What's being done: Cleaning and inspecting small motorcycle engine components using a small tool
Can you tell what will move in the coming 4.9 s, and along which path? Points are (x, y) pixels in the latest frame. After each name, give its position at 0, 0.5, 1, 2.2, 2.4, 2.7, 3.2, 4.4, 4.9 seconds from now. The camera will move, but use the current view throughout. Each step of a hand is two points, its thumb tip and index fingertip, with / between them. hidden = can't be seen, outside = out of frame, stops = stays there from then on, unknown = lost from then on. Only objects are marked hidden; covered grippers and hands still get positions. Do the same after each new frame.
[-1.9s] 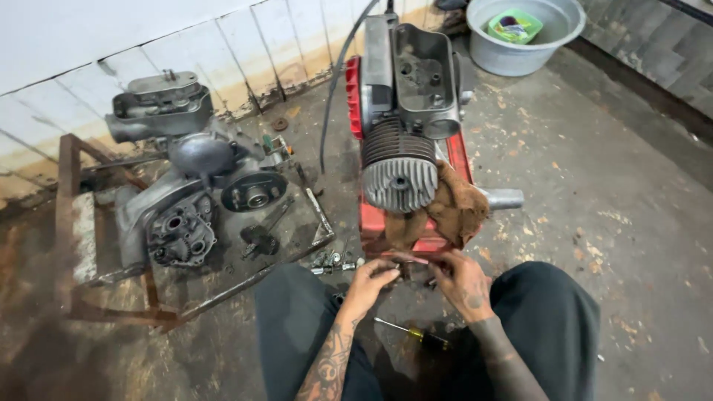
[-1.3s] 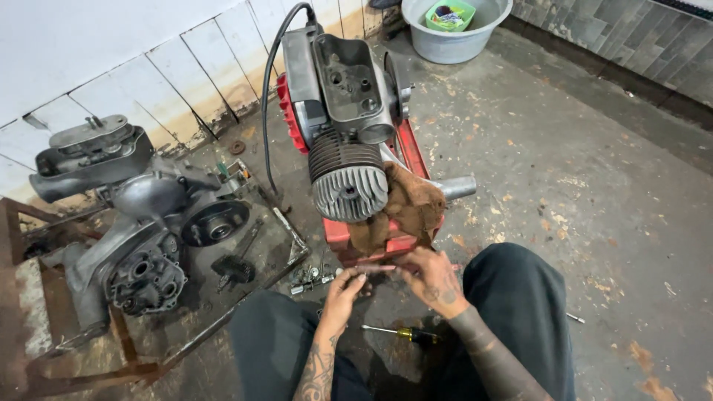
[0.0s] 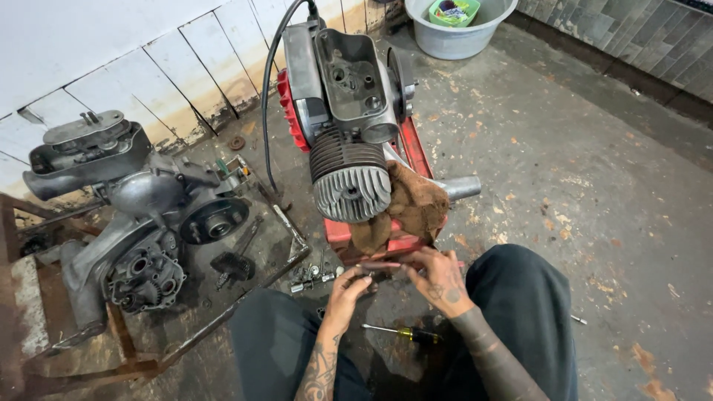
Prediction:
left hand: (366, 281)/(372, 275) (367, 283)/(370, 276) (369, 282)/(373, 269) (361, 275)/(353, 254) (360, 274)/(352, 252) (364, 277)/(351, 254) (362, 276)/(349, 251) (358, 272)/(352, 255) (363, 277)/(356, 258)

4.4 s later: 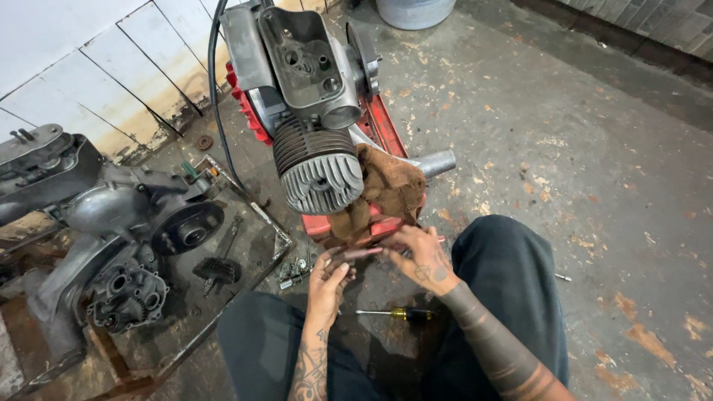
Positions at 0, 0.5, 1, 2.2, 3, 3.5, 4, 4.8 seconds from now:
left hand: (345, 266)/(337, 249) (350, 270)/(342, 252) (346, 268)/(342, 255) (349, 268)/(344, 255) (354, 273)/(347, 256) (349, 268)/(346, 256) (351, 268)/(348, 258) (351, 273)/(348, 264)

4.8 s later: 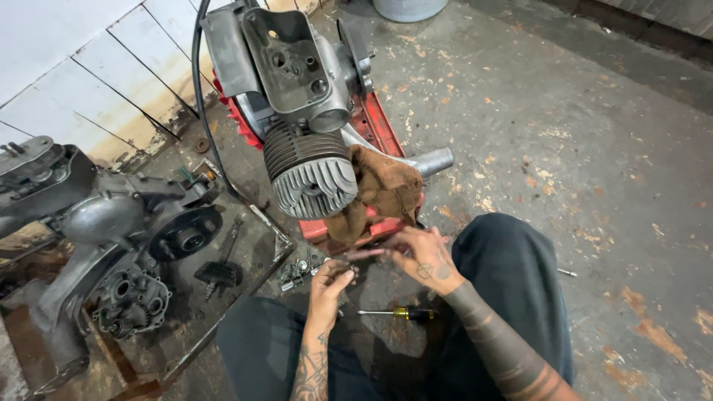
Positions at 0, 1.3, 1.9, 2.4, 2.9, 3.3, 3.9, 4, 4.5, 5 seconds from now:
pink toothbrush: (381, 252) (392, 256) (417, 245) (425, 244) (417, 246) (399, 244) (374, 275) (372, 279) (372, 283) (378, 280)
small metal fitting: hidden hidden hidden hidden (331, 271) (358, 264) (347, 285) stops
left hand: (351, 274)/(347, 265) (291, 272)/(290, 270) (343, 297)/(343, 295) (352, 265)/(357, 258) (337, 279)/(332, 277) (354, 266)/(357, 263) (343, 288)/(338, 278) (344, 290)/(339, 276) (340, 289)/(342, 277) (342, 292)/(345, 281)
right hand: (393, 256)/(389, 250) (399, 260)/(398, 252) (422, 250)/(421, 243) (426, 248)/(426, 241) (418, 252)/(415, 243) (406, 253)/(403, 242) (379, 283)/(379, 273) (375, 286)/(377, 275) (375, 292)/(374, 281) (382, 287)/(380, 277)

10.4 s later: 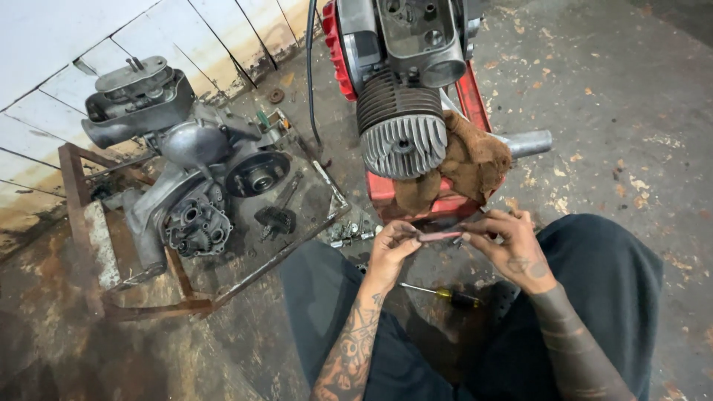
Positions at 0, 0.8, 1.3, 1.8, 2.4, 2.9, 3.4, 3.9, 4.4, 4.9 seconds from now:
pink toothbrush: (460, 234) (462, 223) (452, 229) (454, 226) (446, 234) (465, 234) (463, 234) (466, 225) (467, 223) (462, 227)
small metal fitting: (420, 239) (409, 232) (403, 234) (402, 235) (397, 241) hidden hidden hidden hidden hidden
left hand: (418, 241)/(412, 230) (406, 237)/(409, 227) (403, 238)/(400, 230) (401, 239)/(398, 234) (394, 239)/(395, 237) (343, 230)/(345, 226) (318, 238)/(311, 235) (318, 238)/(314, 242) (404, 244)/(399, 237) (395, 242)/(394, 241)
right hand: (466, 237)/(465, 228) (463, 233)/(466, 227) (455, 233)/(459, 229) (457, 234)/(461, 229) (450, 235)/(456, 230) (467, 241)/(471, 236) (464, 240)/(466, 235) (465, 230)/(468, 226) (465, 230)/(468, 224) (458, 234)/(461, 228)

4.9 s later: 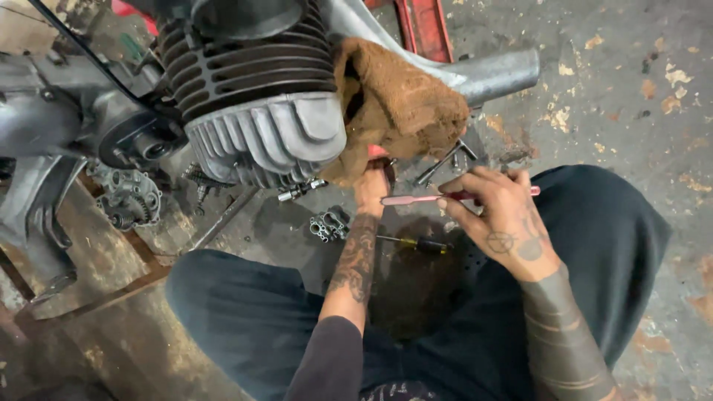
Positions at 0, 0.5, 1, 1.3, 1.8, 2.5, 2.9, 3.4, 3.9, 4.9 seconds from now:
pink toothbrush: (446, 197) (422, 204) (428, 249) (415, 269) (402, 268) (405, 263) (391, 274) (396, 275) (398, 273) (412, 258)
long silver metal pin: hidden (369, 210) (376, 247) (378, 264) (361, 260) (360, 251) stops
left hand: (379, 174)/(378, 172) (357, 209)/(362, 209) (371, 248)/(373, 239) (371, 264)/(383, 251) (354, 270)/(362, 252) (354, 260)/(371, 248) (356, 264)/(366, 260) (356, 270)/(363, 259) (361, 273)/(364, 258) (358, 258)/(375, 250)
right hand: (440, 210)/(444, 198) (428, 217)/(431, 209) (430, 262)/(439, 253) (422, 274)/(428, 263) (406, 273)/(410, 260) (406, 273)/(411, 263) (394, 283)/(397, 273) (400, 278)/(407, 268) (407, 275)/(405, 266) (411, 266)/(417, 256)

